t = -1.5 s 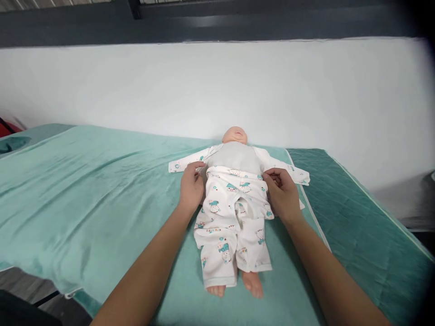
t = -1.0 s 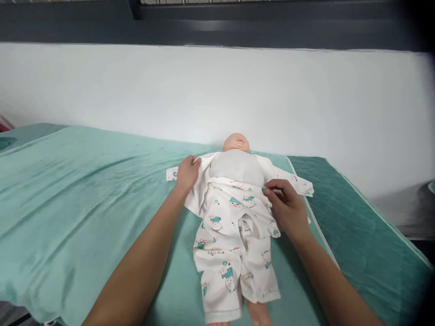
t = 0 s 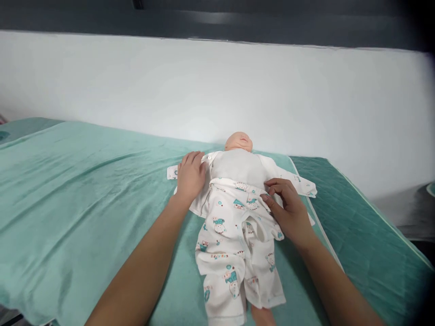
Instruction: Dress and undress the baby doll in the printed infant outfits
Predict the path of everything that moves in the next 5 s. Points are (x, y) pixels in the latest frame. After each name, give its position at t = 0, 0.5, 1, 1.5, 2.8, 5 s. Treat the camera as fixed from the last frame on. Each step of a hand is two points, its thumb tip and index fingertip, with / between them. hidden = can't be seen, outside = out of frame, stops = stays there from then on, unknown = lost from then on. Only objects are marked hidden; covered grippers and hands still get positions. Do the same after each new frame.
white printed baby pants: (239, 240) (239, 235) (239, 222) stops
white printed baby shirt: (271, 169) (283, 163) stops
left hand: (204, 163)/(206, 154) (230, 183)/(225, 181) (227, 157)/(222, 161) (221, 164)/(219, 166) (219, 182)/(215, 181) (228, 185)/(229, 178)
right hand: (265, 196)/(269, 199) (263, 175)/(267, 180) (258, 163)/(262, 168) (261, 172)/(263, 170) (265, 184)/(262, 193) (256, 185)/(252, 174)

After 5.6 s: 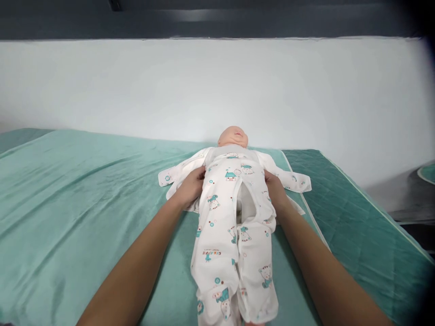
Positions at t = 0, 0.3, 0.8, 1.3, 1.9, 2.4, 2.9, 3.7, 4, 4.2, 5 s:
white printed baby pants: (235, 226) (234, 225) (235, 227) (231, 223) (230, 222) (225, 219) (231, 214) (231, 218) (230, 224) (231, 223) (228, 226)
right hand: (249, 177)/(246, 173) (248, 178)/(245, 174) (250, 178)/(245, 175) (252, 178)/(247, 173) (260, 170)/(258, 168) (236, 163)/(241, 164) (238, 150)/(243, 157) (260, 196)/(254, 179) (264, 284)/(265, 263) (262, 305)/(261, 289) (233, 302)/(224, 298)

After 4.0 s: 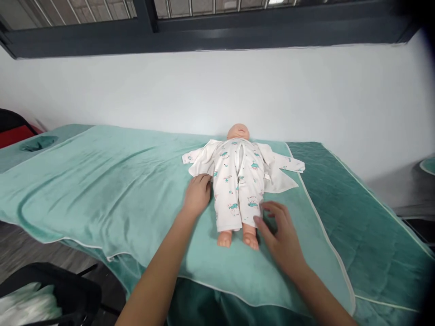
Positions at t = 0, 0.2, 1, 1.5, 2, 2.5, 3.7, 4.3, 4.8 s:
left hand: (208, 184)/(214, 178) (207, 186)/(213, 181) (206, 185)/(213, 182) (207, 183)/(213, 182) (215, 186)/(212, 194) (215, 189)/(213, 195) (210, 184)/(211, 189) stops
right hand: (261, 218)/(261, 205) (259, 232)/(259, 222) (239, 225)/(234, 222) (240, 235)/(236, 229) (260, 236)/(258, 229) (261, 240)/(261, 234) (237, 231)/(230, 230) (257, 240)/(250, 225) (257, 238)/(258, 227)

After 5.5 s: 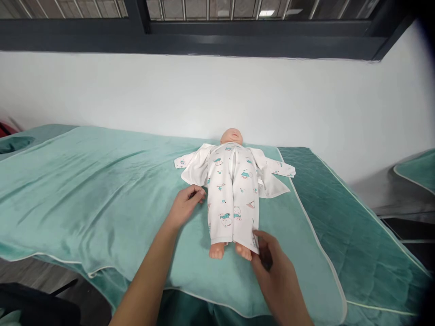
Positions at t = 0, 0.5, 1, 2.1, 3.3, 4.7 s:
white printed baby shirt: (264, 169) (264, 169) (264, 169) (264, 169) (264, 173) (239, 170)
left hand: (204, 191)/(204, 197) (204, 190)/(204, 197) (206, 196)/(212, 193) (214, 191)/(217, 188) (190, 188)/(189, 183) (201, 157)/(201, 166)
right hand: (250, 247)/(253, 234) (252, 246)/(247, 232) (259, 244)/(252, 238) (243, 202)/(238, 192) (275, 187)/(281, 193) (239, 143)/(239, 146)

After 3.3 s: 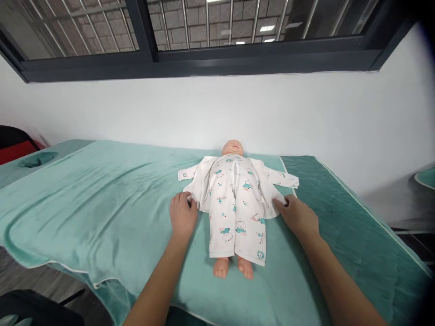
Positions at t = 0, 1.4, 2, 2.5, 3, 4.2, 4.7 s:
white printed baby shirt: (265, 184) (240, 181) (234, 187) stops
left hand: (191, 200)/(191, 195) (201, 171)/(201, 179) (228, 151)/(230, 152) (233, 150)/(234, 150) (232, 153)/(235, 153) (234, 159)/(235, 152) (232, 156)/(237, 155)
right hand: (277, 199)/(284, 205) (239, 155)/(239, 158) (240, 156)/(240, 160) (239, 153)/(237, 154) (239, 152)/(234, 153) (233, 161)/(233, 154) (235, 160)/(235, 155)

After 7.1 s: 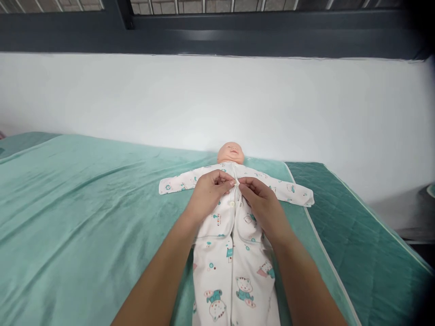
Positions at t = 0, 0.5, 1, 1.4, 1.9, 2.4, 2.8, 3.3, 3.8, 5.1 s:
left hand: (236, 181)/(235, 183) (236, 182)/(233, 179) (235, 182)/(231, 177) (230, 184)/(231, 178) (231, 189)/(230, 193) (233, 203)/(230, 207) (237, 202)/(234, 203) (240, 204)/(232, 203) (242, 206)/(232, 202) (232, 210)/(232, 202)
right hand: (241, 184)/(236, 183) (234, 192)/(234, 187) (229, 197)/(232, 180) (232, 198)/(234, 179) (231, 210)/(243, 206) (240, 206)/(245, 217) (240, 196)/(241, 205) (238, 194)/(239, 204) (239, 193)/(238, 204) (236, 204)/(234, 201)

